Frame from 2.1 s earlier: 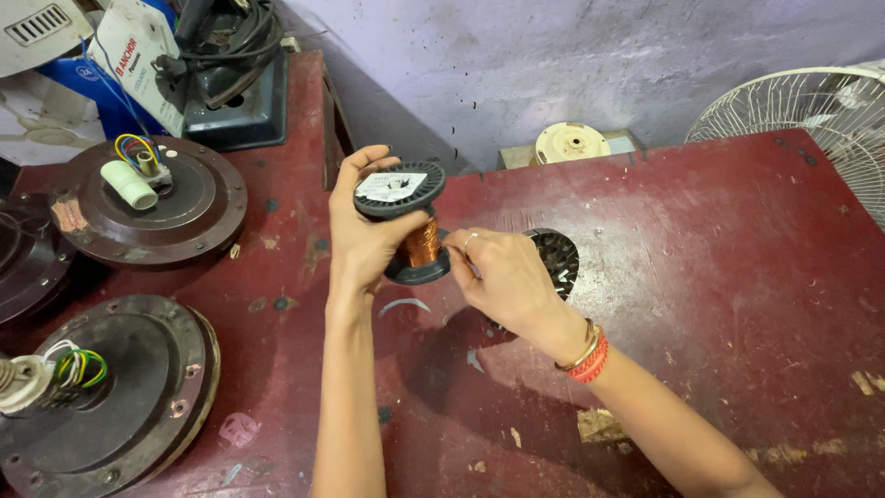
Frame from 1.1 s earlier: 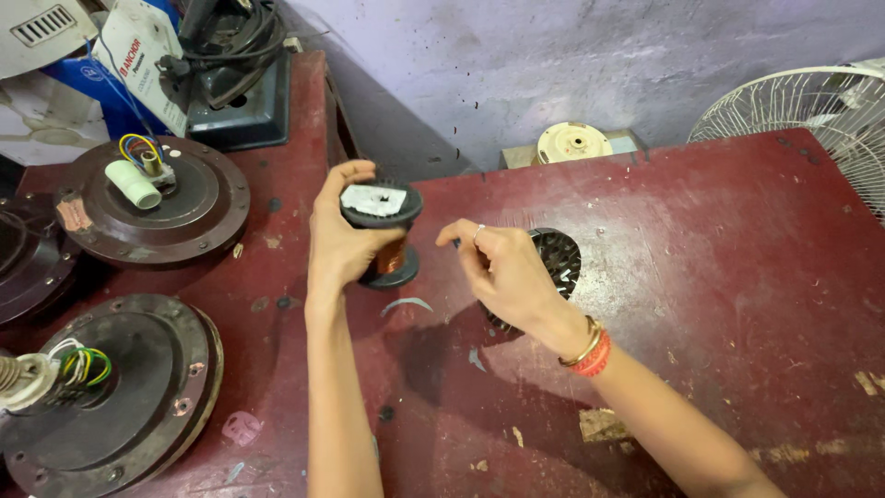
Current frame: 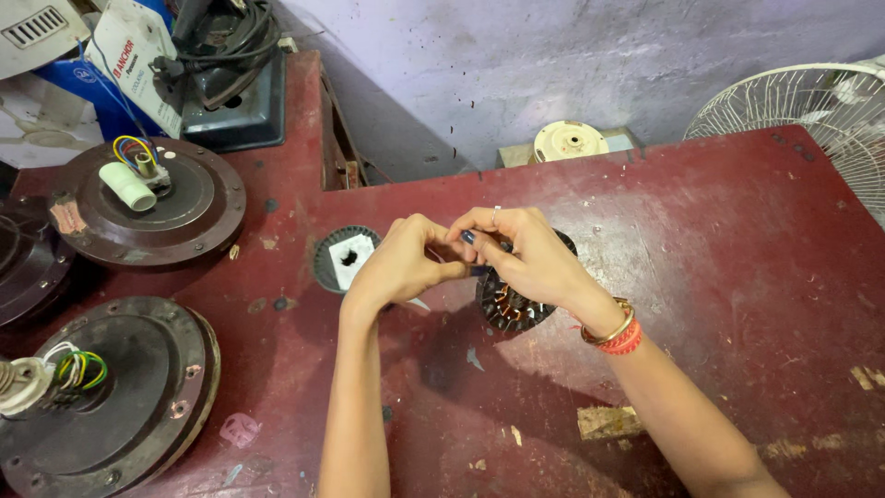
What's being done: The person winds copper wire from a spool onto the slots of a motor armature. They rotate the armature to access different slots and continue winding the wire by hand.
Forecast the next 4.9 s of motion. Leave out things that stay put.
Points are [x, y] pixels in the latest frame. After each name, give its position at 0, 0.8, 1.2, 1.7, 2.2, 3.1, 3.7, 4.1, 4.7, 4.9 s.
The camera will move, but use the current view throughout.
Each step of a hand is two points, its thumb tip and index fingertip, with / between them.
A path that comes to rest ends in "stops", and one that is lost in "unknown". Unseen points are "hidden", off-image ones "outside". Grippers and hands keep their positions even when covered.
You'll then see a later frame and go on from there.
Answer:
left hand: [463, 269]/[469, 254] [468, 237]/[466, 237] [475, 214]/[478, 211] [505, 222]/[514, 209] [521, 261]/[519, 224] [525, 255]/[518, 235] [524, 255]/[519, 234] [523, 257]/[517, 239] [527, 259]/[526, 231] [524, 261]/[511, 245]
right hand: [478, 240]/[458, 240] [542, 243]/[509, 220] [532, 239]/[500, 213] [515, 223]/[500, 195] [553, 251]/[534, 239] [561, 215]/[558, 201] [560, 204]/[551, 199] [537, 199]/[530, 194] [525, 206]/[521, 199] [524, 208]/[520, 203]

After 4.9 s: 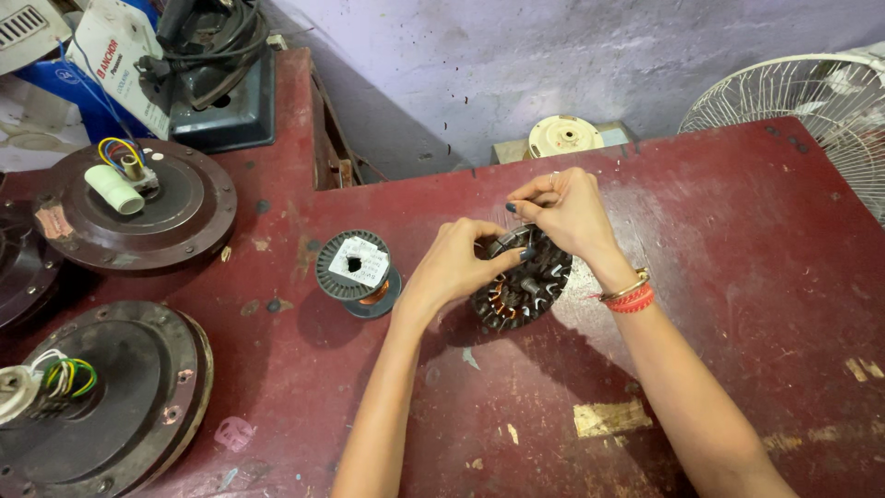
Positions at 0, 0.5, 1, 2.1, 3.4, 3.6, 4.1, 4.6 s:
left hand: [518, 257]/[505, 241] [512, 277]/[489, 249] [503, 278]/[475, 254] [471, 250]/[470, 242] [499, 289]/[513, 229] [503, 276]/[516, 235] [475, 275]/[503, 237] [497, 277]/[508, 229]
right hand: [518, 204]/[514, 198] [513, 215]/[503, 199] [516, 256]/[498, 204] [500, 257]/[489, 239] [542, 273]/[521, 266] [542, 274]/[522, 259] [548, 267]/[527, 255] [544, 262]/[526, 246]

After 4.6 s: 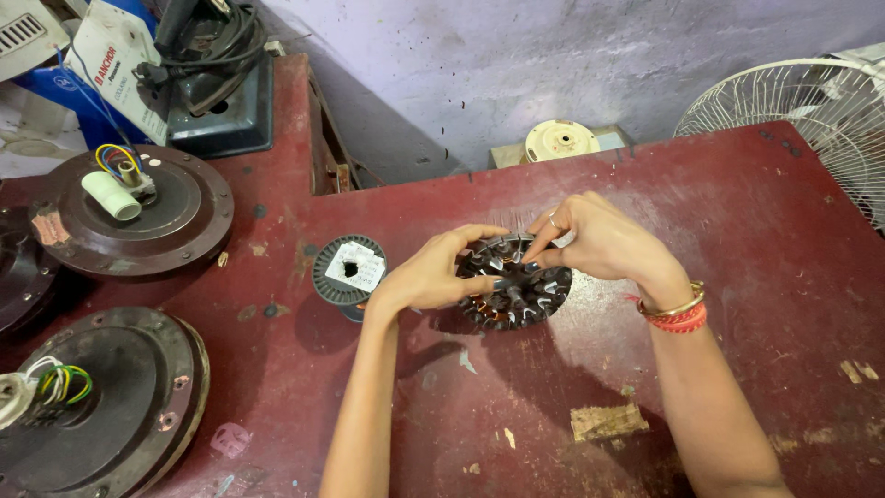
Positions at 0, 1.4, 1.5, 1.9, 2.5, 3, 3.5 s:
spool of copper wire: [353, 277] [353, 277] [353, 277] [353, 277] [353, 277] [353, 277] [368, 265]
left hand: [494, 282]/[504, 233] [506, 269]/[503, 222] [504, 269]/[505, 227] [503, 268]/[510, 241] [500, 268]/[492, 251] [481, 268]/[472, 228] [385, 278]/[356, 224]
right hand: [540, 267]/[522, 251] [519, 229]/[513, 236] [523, 234]/[511, 237] [521, 236]/[514, 241] [514, 230]/[501, 235] [519, 262]/[498, 243] [504, 235]/[500, 203]

